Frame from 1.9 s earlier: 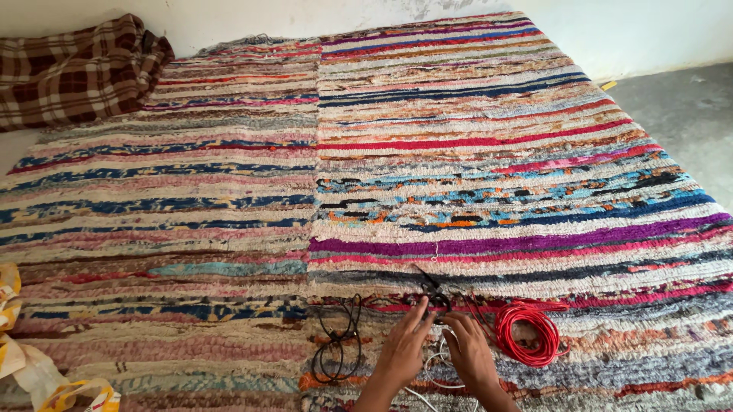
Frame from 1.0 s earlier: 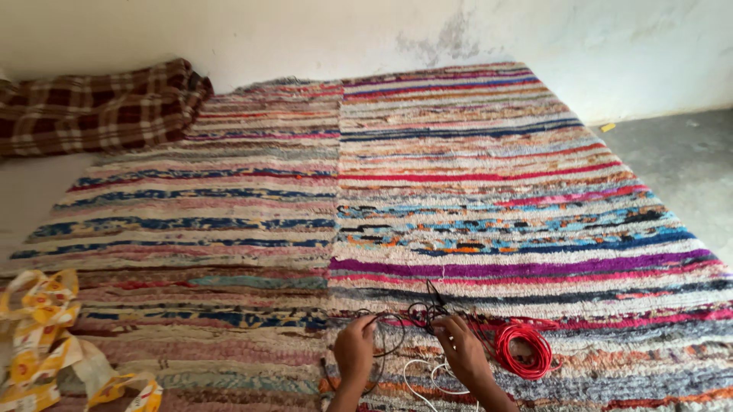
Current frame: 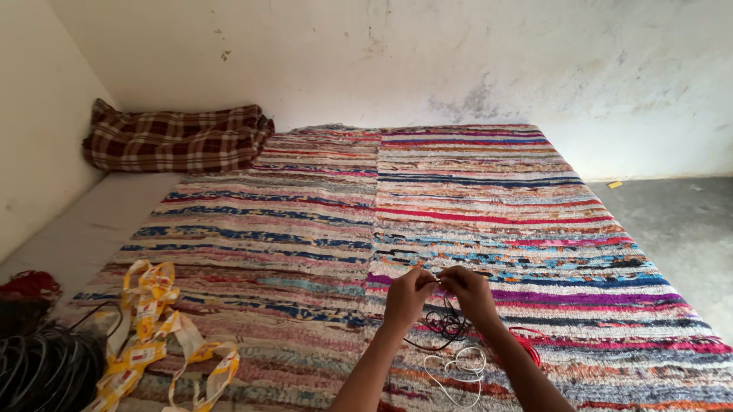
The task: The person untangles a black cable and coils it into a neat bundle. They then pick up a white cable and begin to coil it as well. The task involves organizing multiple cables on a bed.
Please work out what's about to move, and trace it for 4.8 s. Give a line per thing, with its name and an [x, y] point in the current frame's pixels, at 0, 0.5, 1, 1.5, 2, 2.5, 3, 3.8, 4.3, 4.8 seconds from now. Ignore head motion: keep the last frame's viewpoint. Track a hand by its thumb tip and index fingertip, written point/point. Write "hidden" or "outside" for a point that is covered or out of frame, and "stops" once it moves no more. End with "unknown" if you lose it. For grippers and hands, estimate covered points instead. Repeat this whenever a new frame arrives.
black USB cable: [435, 307] [485, 228] [459, 218] [438, 244] [460, 221] [423, 250] [401, 267] [443, 263] [419, 251] [398, 233]
left hand: [439, 281]/[434, 279] [424, 276]/[419, 290] [402, 261]/[403, 276] [421, 234]/[425, 253] [429, 238]/[431, 260] [409, 222]/[424, 224] [385, 217]/[397, 218] [431, 257]/[457, 273] [414, 238]/[432, 228] [411, 239]/[407, 234]
right hand: [444, 279]/[440, 278] [500, 227]/[492, 224] [502, 234]/[492, 229] [448, 247]/[436, 241] [469, 220]/[460, 224] [427, 262]/[427, 269] [415, 291]/[419, 291] [460, 245]/[460, 243] [428, 271]/[417, 282] [422, 291]/[416, 284]

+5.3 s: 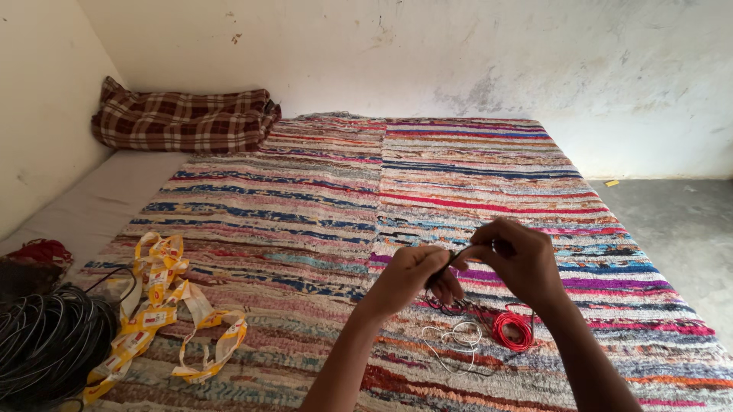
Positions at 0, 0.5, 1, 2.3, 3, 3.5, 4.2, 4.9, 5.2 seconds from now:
black USB cable: [442, 270] [434, 242] [415, 230] [422, 230] [426, 244] [454, 272] [431, 237] [414, 235] [443, 251]
left hand: [445, 254]/[461, 270] [428, 235]/[447, 224] [432, 239]/[434, 222] [433, 238]/[435, 220] [442, 257]/[431, 257] [453, 284]/[465, 279] [438, 250]/[444, 232] [425, 244]/[425, 248] [446, 263]/[455, 270]
right hand: [470, 249]/[477, 244] [447, 261]/[438, 275] [425, 286]/[422, 272] [435, 275]/[426, 271] [446, 272]/[450, 269] [471, 250]/[473, 245] [442, 272]/[437, 279] [444, 272]/[442, 272] [463, 242]/[466, 237]

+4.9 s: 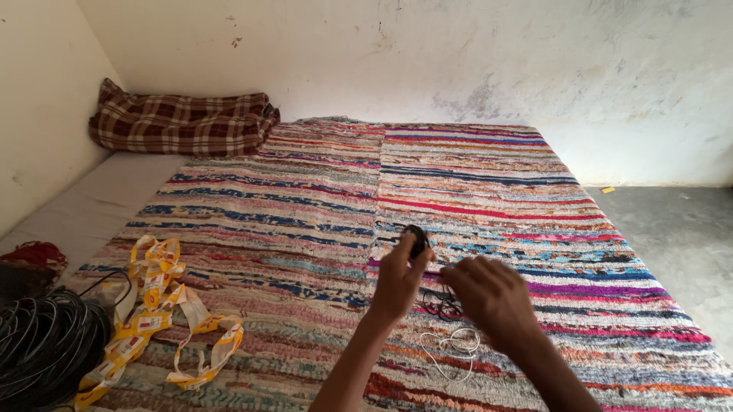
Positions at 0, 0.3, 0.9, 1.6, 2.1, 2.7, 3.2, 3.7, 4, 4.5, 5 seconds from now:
black USB cable: [417, 240] [446, 256] [432, 241] [442, 252] [459, 274] [451, 265] [448, 280] [448, 277] [450, 292] [451, 272] [450, 255]
left hand: [428, 250]/[427, 253] [449, 269]/[459, 276] [440, 253]/[446, 243] [444, 260]/[453, 271] [448, 270]/[466, 283] [440, 264]/[452, 279] [464, 295]/[446, 279] [444, 272]/[451, 259] [451, 282]/[460, 267] [457, 263]/[438, 221] [426, 253]/[446, 258]
right hand: [447, 278]/[445, 277] [466, 248]/[469, 242] [440, 283]/[439, 283] [461, 257]/[458, 255] [465, 252]/[455, 246] [455, 273]/[441, 246] [453, 278]/[448, 263] [459, 273]/[464, 282] [471, 276]/[453, 269] [459, 272]/[455, 277] [456, 266]/[462, 265]

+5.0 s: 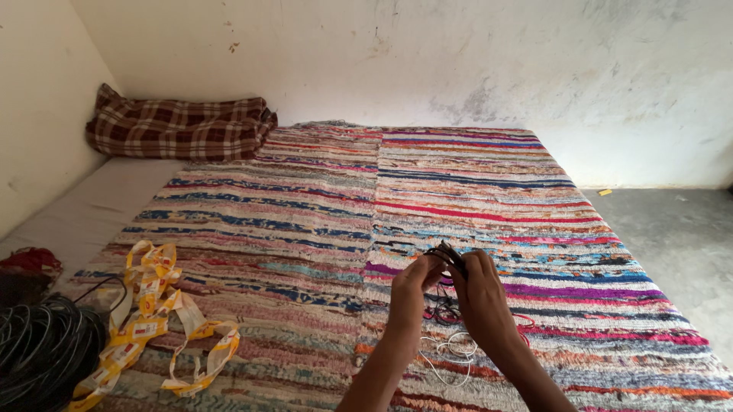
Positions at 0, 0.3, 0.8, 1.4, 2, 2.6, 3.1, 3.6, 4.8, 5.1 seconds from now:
black USB cable: [447, 260] [442, 266] [437, 262] [429, 258] [438, 272] [428, 274] [424, 272] [448, 284] [423, 264] [425, 268]
left hand: [422, 259]/[443, 264] [427, 266]/[442, 274] [437, 263]/[444, 265] [434, 259]/[436, 262] [439, 277]/[441, 279] [434, 286]/[430, 284] [430, 281]/[428, 276] [450, 297]/[450, 301] [424, 266]/[427, 266] [429, 273]/[432, 271]
right hand: [453, 271]/[458, 270] [443, 282]/[450, 272] [435, 286]/[444, 260] [449, 308]/[441, 262] [465, 269]/[458, 272] [461, 271]/[456, 264] [456, 286]/[453, 292] [460, 277]/[455, 277] [459, 332]/[446, 312] [457, 352]/[427, 291]

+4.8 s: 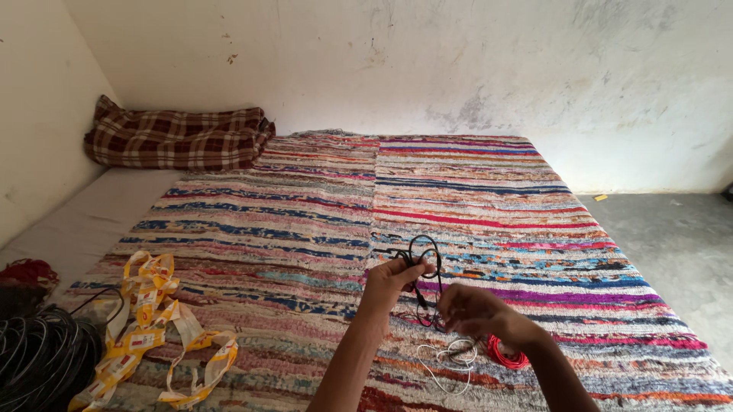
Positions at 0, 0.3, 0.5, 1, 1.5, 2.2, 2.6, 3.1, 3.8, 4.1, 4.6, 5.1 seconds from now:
black USB cable: [421, 265] [423, 270] [426, 272] [425, 266] [437, 276] [444, 281] [442, 275] [440, 277] [429, 269] [438, 270] [441, 273] [450, 279]
left hand: [422, 268]/[425, 268] [427, 274]/[431, 273] [428, 276]/[431, 273] [426, 270]/[430, 267] [441, 289]/[445, 288] [442, 294]/[446, 296] [436, 288]/[442, 289] [432, 287]/[437, 291] [420, 275]/[425, 274] [428, 278]/[432, 279] [439, 290]/[439, 295] [447, 302]/[451, 302]
right hand: [458, 334]/[444, 314] [456, 354]/[426, 293] [449, 325]/[434, 286] [450, 296]/[453, 279] [460, 273]/[447, 258] [465, 267]/[457, 273] [487, 250]/[475, 258] [499, 233]/[495, 242] [477, 268]/[468, 272] [487, 248]/[475, 251] [502, 235]/[491, 226] [493, 232]/[482, 226]

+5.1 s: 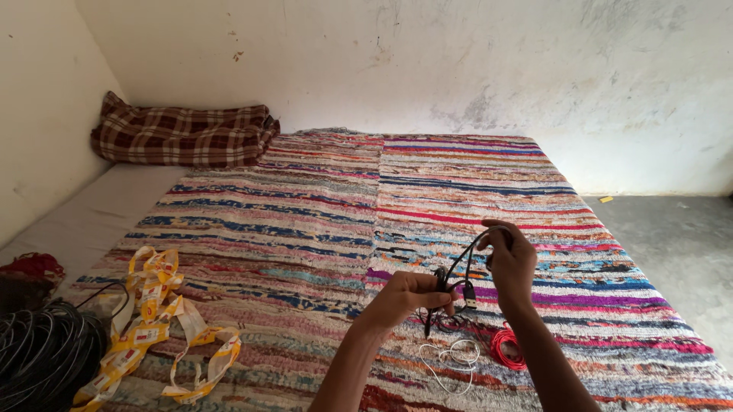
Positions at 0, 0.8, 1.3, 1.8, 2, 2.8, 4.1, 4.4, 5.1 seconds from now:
black USB cable: [452, 277] [442, 261] [435, 263] [428, 266] [429, 275] [433, 285] [455, 254] [456, 277] [428, 291]
left hand: [449, 299]/[453, 300] [441, 272]/[450, 280] [429, 267]/[435, 267] [428, 269]/[429, 269] [432, 283]/[429, 289] [431, 289]/[433, 282] [439, 292]/[442, 286] [438, 291]/[438, 280] [415, 257]/[437, 262]
right hand: [496, 231]/[485, 224] [464, 241]/[462, 243] [470, 247]/[460, 244] [454, 278]/[446, 280] [452, 277]/[446, 269] [446, 284]/[443, 290] [469, 255]/[463, 233] [500, 257]/[486, 262] [453, 294]/[443, 307]

